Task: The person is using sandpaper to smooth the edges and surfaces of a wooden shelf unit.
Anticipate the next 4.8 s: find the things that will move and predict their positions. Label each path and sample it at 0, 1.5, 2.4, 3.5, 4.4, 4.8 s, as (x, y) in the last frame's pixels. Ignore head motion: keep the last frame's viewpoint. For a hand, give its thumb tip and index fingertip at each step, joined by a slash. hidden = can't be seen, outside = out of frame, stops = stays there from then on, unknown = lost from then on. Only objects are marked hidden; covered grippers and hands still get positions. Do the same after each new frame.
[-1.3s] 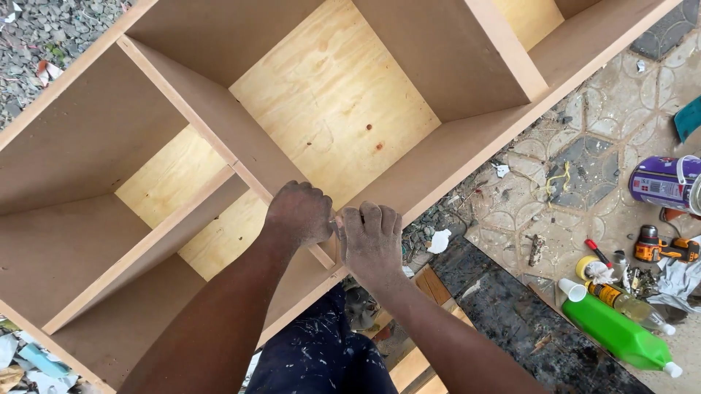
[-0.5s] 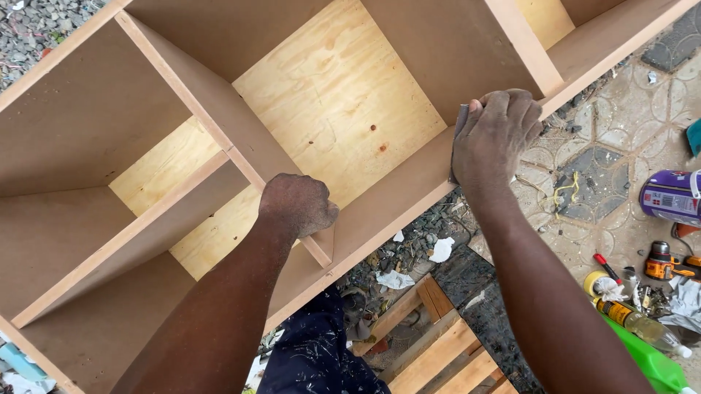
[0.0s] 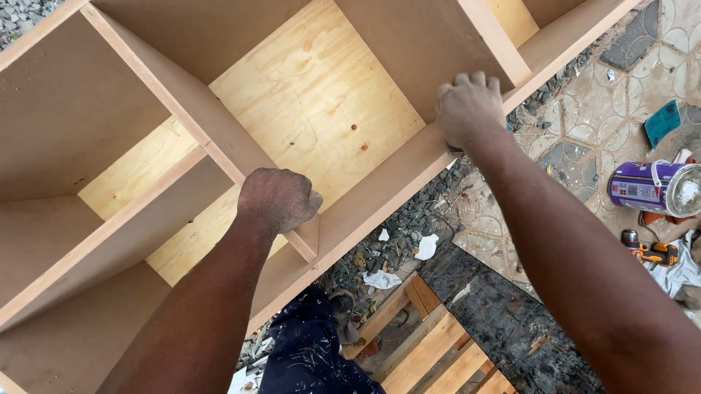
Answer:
folded grey and teal sandpaper: (451, 140) (443, 141) (373, 191) (387, 226) (402, 226) (378, 232)
right hand: (437, 109)/(443, 105) (424, 133)/(444, 135) (367, 153)/(375, 155) (379, 206)/(409, 205) (399, 191)/(424, 192) (378, 199)/(405, 196)

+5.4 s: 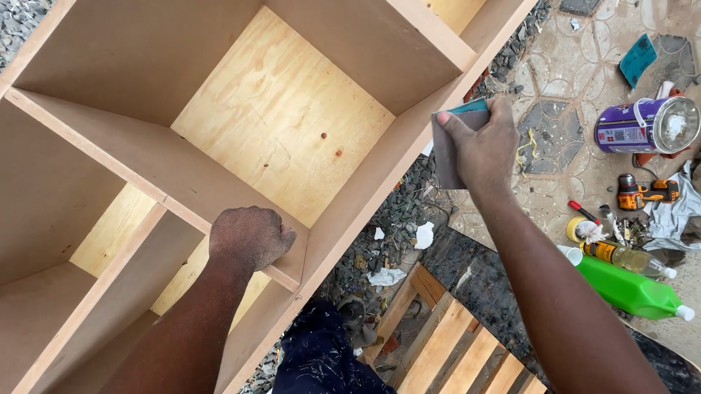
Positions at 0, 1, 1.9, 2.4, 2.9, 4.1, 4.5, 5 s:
folded grey and teal sandpaper: (456, 140) (384, 133) (350, 220) (399, 91) hidden (429, 149) (425, 149) (419, 151)
left hand: (285, 231)/(273, 239) (285, 224)/(274, 234) (284, 224)/(271, 240) (280, 224)/(262, 241) (277, 227)/(260, 245) (342, 265)/(329, 237) (337, 263)/(323, 252) (349, 264)/(324, 246)
right hand: (435, 120)/(470, 118) (373, 128)/(385, 115) (379, 186)/(402, 180) (395, 75)/(400, 70) unknown

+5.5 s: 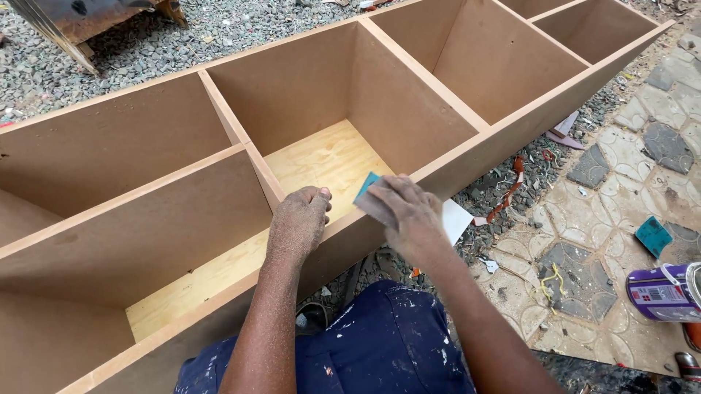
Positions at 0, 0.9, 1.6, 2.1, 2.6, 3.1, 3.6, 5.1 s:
folded grey and teal sandpaper: (375, 198) (433, 159) (408, 180) (423, 173) (379, 193) (371, 196) (424, 164) (338, 234)
left hand: (327, 187)/(333, 203) (300, 159)/(316, 198) (290, 155)/(304, 181) (320, 173)/(323, 196) (317, 178)/(318, 202) (305, 168)/(316, 196) (301, 167)/(311, 203) (272, 142)/(290, 169)
right hand: (392, 226)/(375, 186) (416, 211)/(425, 160) (420, 207)/(396, 180) (407, 188)/(420, 171) (379, 213)/(383, 198) (367, 216)/(374, 208) (409, 184)/(420, 173) (370, 218)/(342, 213)

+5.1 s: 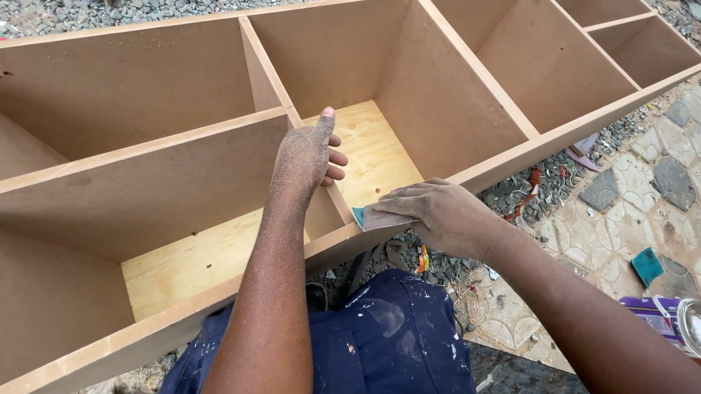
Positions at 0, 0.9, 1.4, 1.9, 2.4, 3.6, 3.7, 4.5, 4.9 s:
folded grey and teal sandpaper: (380, 218) (456, 160) (438, 175) (428, 191) (440, 174) (312, 257) (314, 257) (314, 209) (445, 154)
left hand: (329, 106)/(337, 141) (346, 129)/(343, 168) (307, 144)/(308, 182) (311, 176)/(306, 210) (298, 150)/(305, 184) (296, 163)/(297, 196) (300, 165)/(297, 199) (250, 122)/(271, 171) (174, 147)/(212, 192)
right hand: (419, 206)/(385, 196) (433, 215)/(451, 163) (434, 221)/(434, 172) (435, 222)/(423, 184) (463, 189)/(429, 171) (311, 253)/(315, 198) (319, 247)/(314, 198) (337, 183)/(337, 176) (446, 133)/(452, 144)

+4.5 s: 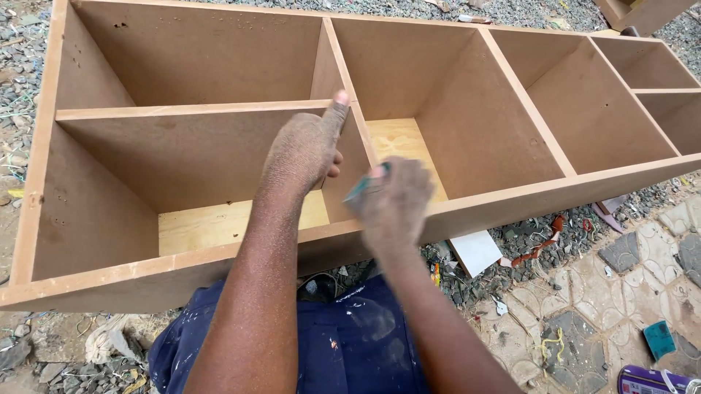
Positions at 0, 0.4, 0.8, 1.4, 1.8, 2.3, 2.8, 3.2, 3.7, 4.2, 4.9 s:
folded grey and teal sandpaper: (366, 190) (489, 174) (405, 179) (412, 180) (281, 222) (384, 230) (409, 237) (473, 200) (424, 215) (479, 206) (398, 216)
left hand: (344, 95)/(341, 145) (281, 99)/(288, 151) (268, 77)/(297, 123) (252, 77)/(300, 125) (317, 104)/(322, 146) (386, 205)/(390, 191) (383, 185)/(382, 195) (380, 168)/(373, 186) (373, 155)/(365, 174) (384, 159)/(374, 178) (373, 153)/(367, 170)
right hand: (395, 170)/(392, 167) (495, 155)/(498, 167) (403, 163)/(407, 162) (405, 163)/(408, 163) (281, 207)/(295, 174) (371, 265)/(394, 213) (396, 262)/(411, 223) (456, 214)/(456, 215) (424, 231)/(445, 194) (468, 223)/(486, 192) (408, 228)/(419, 198)

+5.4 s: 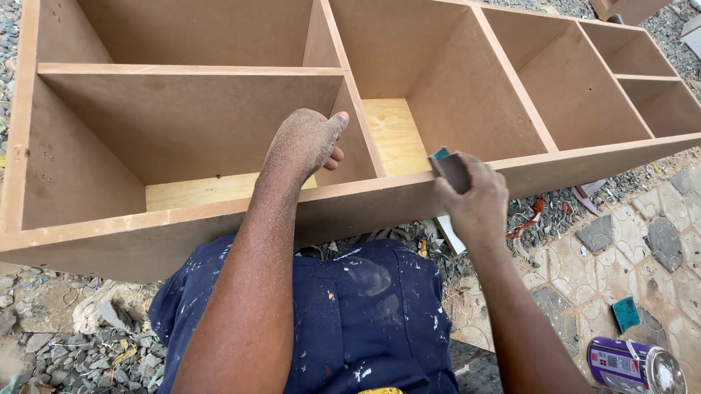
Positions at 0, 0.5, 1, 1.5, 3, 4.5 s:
folded grey and teal sandpaper: (450, 170) (371, 184) (423, 173) (483, 161) (312, 158) (447, 155)
left hand: (345, 117)/(339, 138) (346, 112)/(339, 134) (349, 135)/(342, 159) (346, 119)/(341, 172) (299, 46)/(316, 91) (302, 54)/(311, 94)
right hand: (431, 184)/(447, 161) (385, 191)/(397, 169) (408, 185)/(421, 164) (454, 175)/(471, 159) (302, 171)/(332, 133) (449, 123)/(457, 130)

